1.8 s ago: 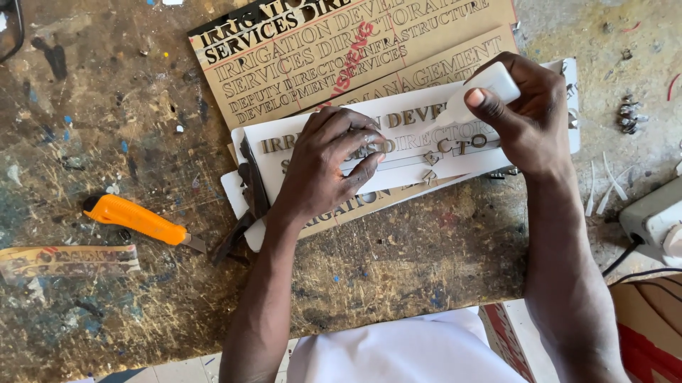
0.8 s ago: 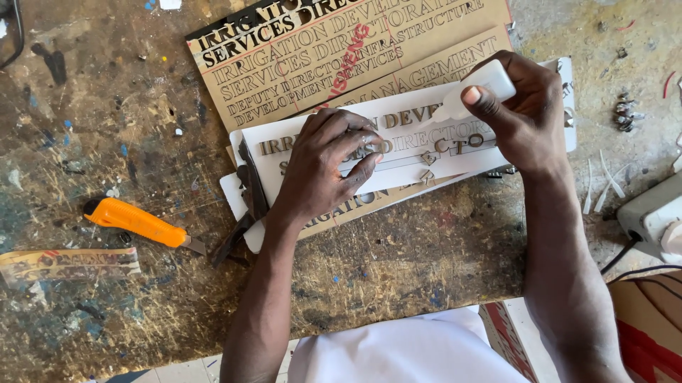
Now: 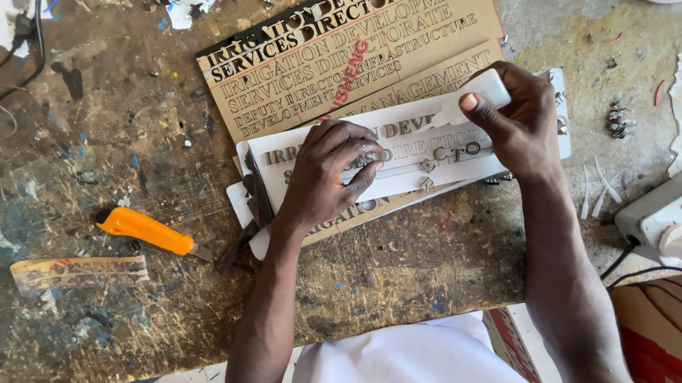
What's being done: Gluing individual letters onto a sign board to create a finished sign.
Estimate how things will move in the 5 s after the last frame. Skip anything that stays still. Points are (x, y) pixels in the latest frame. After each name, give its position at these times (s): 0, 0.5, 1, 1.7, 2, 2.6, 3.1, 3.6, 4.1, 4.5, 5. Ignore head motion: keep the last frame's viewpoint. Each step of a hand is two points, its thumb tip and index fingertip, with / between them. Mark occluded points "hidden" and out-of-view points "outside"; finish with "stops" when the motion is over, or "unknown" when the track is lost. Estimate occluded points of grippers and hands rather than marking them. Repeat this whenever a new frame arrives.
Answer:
white glue bottle with thin nozzle: (473, 99) (529, 63) (499, 58) stops
small metallic letter I: hidden hidden hidden (382, 167) (384, 169) (388, 170) (415, 150) (399, 151) (394, 151) stops
left hand: (379, 161)/(378, 149) (377, 166)/(377, 148) (367, 169)/(363, 149) (381, 177)/(376, 160) (382, 180)/(380, 160) (386, 184)/(384, 149) (377, 173)/(382, 154) (384, 164)/(383, 159) (379, 163)/(385, 154) (378, 164)/(383, 160) (377, 167)/(384, 162)
right hand: (461, 98)/(476, 109) (510, 85)/(535, 52) (484, 73)/(512, 50) (436, 132)/(444, 121) (396, 173)/(385, 163) (397, 176)/(386, 169) (418, 160)/(411, 143) (408, 160)/(400, 145) (404, 159)/(396, 146) stops

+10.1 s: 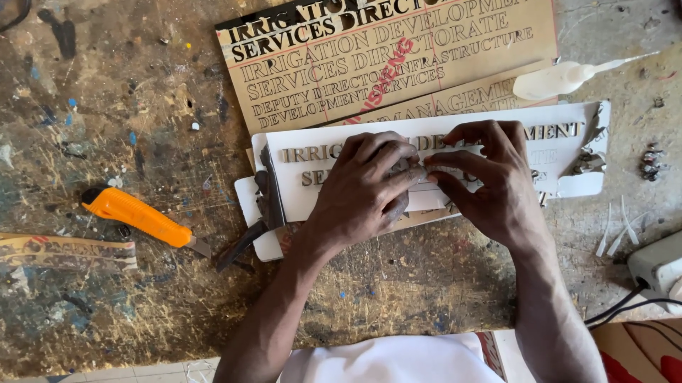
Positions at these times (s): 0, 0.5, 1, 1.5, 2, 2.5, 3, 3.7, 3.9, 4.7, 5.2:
left hand: (401, 186)/(417, 174) (404, 188)/(416, 175) (404, 183)/(417, 173) (400, 182)/(414, 178) (397, 182)/(410, 180) (397, 180)/(409, 180) (400, 183)/(411, 182) (403, 180)/(419, 179) (410, 181)/(417, 180) (421, 176)/(417, 178) (420, 178)/(418, 177)
right hand: (435, 175)/(429, 163) (434, 174)/(430, 163) (433, 178)/(430, 164) (452, 168)/(445, 157) (463, 165)/(458, 154) (467, 167)/(461, 155) (488, 152)/(483, 147) (503, 146)/(495, 143) (499, 147)/(492, 145) (507, 145)/(500, 140) (576, 116)/(653, 89)

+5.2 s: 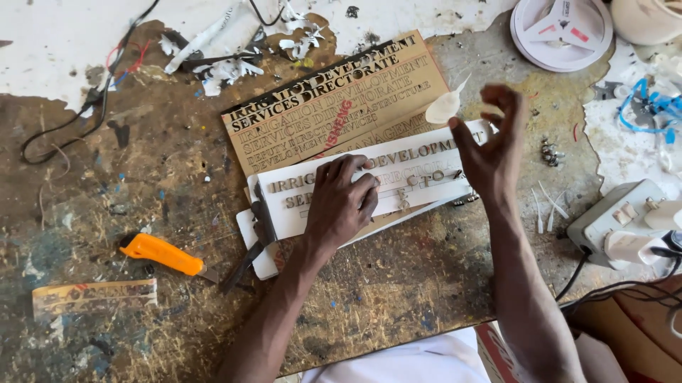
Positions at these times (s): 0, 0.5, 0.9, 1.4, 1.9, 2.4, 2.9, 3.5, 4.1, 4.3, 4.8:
white glue bottle with thin nozzle: (443, 107) (450, 117) (448, 118) (438, 122) (425, 115) stops
left hand: (373, 187)/(372, 187) (373, 188)/(372, 189) (375, 188)/(372, 189) (371, 189)/(373, 186) (366, 192)/(372, 186) (368, 194)/(374, 182) (374, 200)/(373, 183) (373, 199)/(373, 183) (371, 195)/(373, 171) (368, 192)/(371, 169) (368, 190)/(370, 167)
right hand: (453, 118)/(485, 93) (434, 127)/(449, 96) (433, 123)/(449, 89) (421, 130)/(433, 96) (424, 123)/(430, 92) (416, 163)/(414, 143) (384, 185)/(374, 168) stops

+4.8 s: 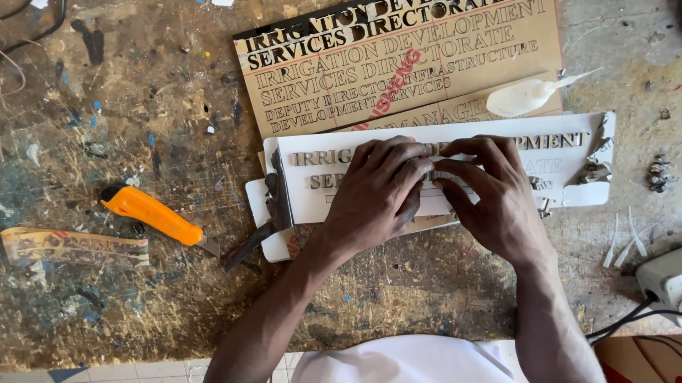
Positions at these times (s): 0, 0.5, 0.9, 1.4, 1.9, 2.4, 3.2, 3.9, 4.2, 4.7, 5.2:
left hand: (418, 185)/(431, 159) (418, 192)/(430, 169) (422, 195)/(427, 174) (420, 195)/(426, 176) (417, 191)/(424, 177) (420, 186)/(425, 177) (420, 184)/(425, 183) (420, 187)/(422, 186) (424, 186)/(425, 182) stops
right hand: (438, 183)/(433, 163) (436, 183)/(433, 163) (437, 182)/(432, 164) (451, 186)/(441, 162) (498, 167)/(492, 149) (562, 142)/(556, 138) (513, 151)/(504, 149) (460, 174)/(458, 166) (446, 175)/(443, 166) stops

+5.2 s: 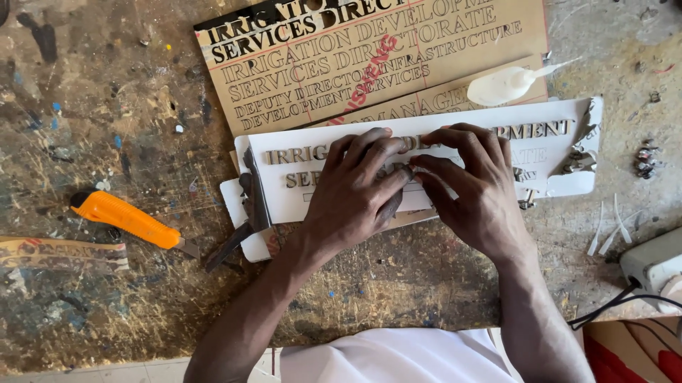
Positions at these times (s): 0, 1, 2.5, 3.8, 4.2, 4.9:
white glue bottle with thin nozzle: (502, 85) (502, 85) (529, 143) (516, 144) stops
right hand: (417, 171)/(415, 162) (513, 146)/(511, 140) (524, 150)/(515, 135) (506, 152)/(508, 140) (504, 152)/(505, 136) (505, 152)/(506, 135)

